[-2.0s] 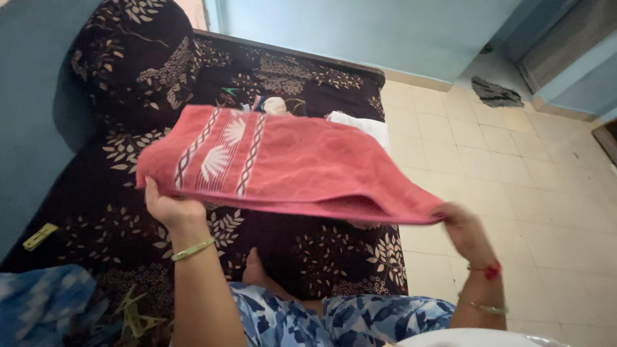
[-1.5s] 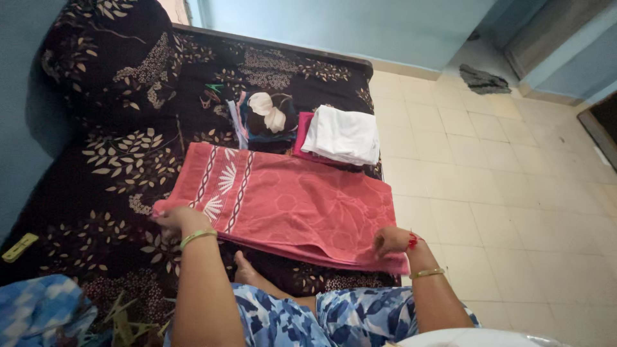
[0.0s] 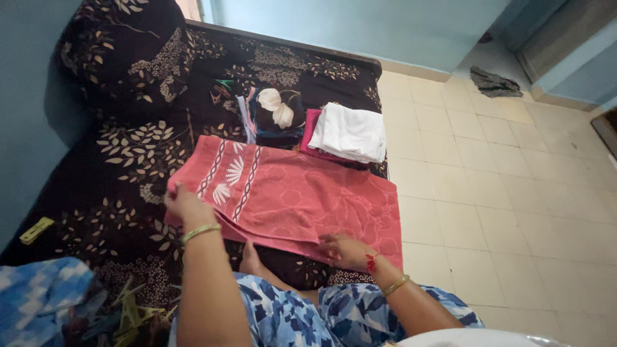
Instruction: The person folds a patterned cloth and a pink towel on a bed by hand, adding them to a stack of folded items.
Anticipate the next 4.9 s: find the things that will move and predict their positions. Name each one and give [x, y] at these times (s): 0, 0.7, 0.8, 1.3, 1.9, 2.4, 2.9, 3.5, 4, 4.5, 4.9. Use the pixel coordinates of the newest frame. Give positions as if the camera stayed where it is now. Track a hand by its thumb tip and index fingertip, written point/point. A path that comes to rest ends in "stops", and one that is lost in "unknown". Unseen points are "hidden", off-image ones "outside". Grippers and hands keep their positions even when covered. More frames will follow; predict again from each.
left hand: [179, 183]/[173, 184] [180, 202]/[180, 198] [183, 192]/[187, 189] [180, 166]/[180, 163] [172, 192]/[177, 186] [162, 201]/[166, 198] [173, 200]/[162, 210] [180, 199]/[153, 200] [329, 233]/[324, 230] [334, 226]/[325, 223] [326, 221]/[328, 227]
right hand: [329, 264]/[316, 253] [328, 256]/[324, 246] [328, 256]/[325, 245] [368, 235]/[368, 235] [392, 246]/[391, 242] [385, 256]/[381, 256] [383, 230]/[391, 233] [388, 225]/[394, 230] [386, 219]/[386, 228] [348, 213]/[355, 198] [352, 214]/[355, 214]

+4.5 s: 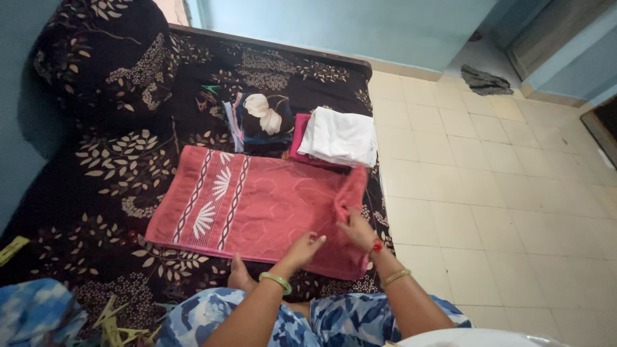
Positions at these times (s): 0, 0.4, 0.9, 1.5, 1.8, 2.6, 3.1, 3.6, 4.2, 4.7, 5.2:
left hand: [324, 238]/[316, 234] [317, 232]/[320, 238] [318, 240]/[318, 230] [303, 242]/[297, 227] [309, 241]/[306, 224] [306, 249]/[315, 231] [307, 256]/[310, 233] [307, 258]/[310, 235] [308, 253]/[313, 238] [308, 255]/[315, 239] [308, 248]/[314, 236]
right hand: [339, 223]/[347, 207] [344, 224]/[347, 224] [329, 244]/[320, 245] [337, 237]/[354, 239] [340, 248]/[348, 247] [339, 232]/[341, 208] [316, 228]/[323, 204] [321, 192]/[331, 174] [330, 218]/[354, 204] [326, 250]/[349, 233] [343, 263]/[341, 271]

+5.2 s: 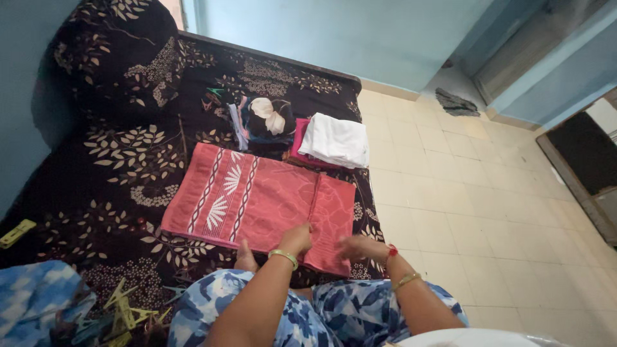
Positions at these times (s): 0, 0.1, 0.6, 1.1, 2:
pink towel with white patterned border: [273, 207] [272, 208] [272, 206] [274, 210] [283, 235]
left hand: [305, 240]/[310, 229] [305, 244]/[309, 230] [302, 241]/[310, 222] [304, 250]/[313, 223] [331, 298]/[319, 296]
right hand: [339, 252]/[337, 261] [349, 227]/[345, 230] [335, 261]/[339, 257] [332, 264]/[335, 259] [325, 295]/[335, 293]

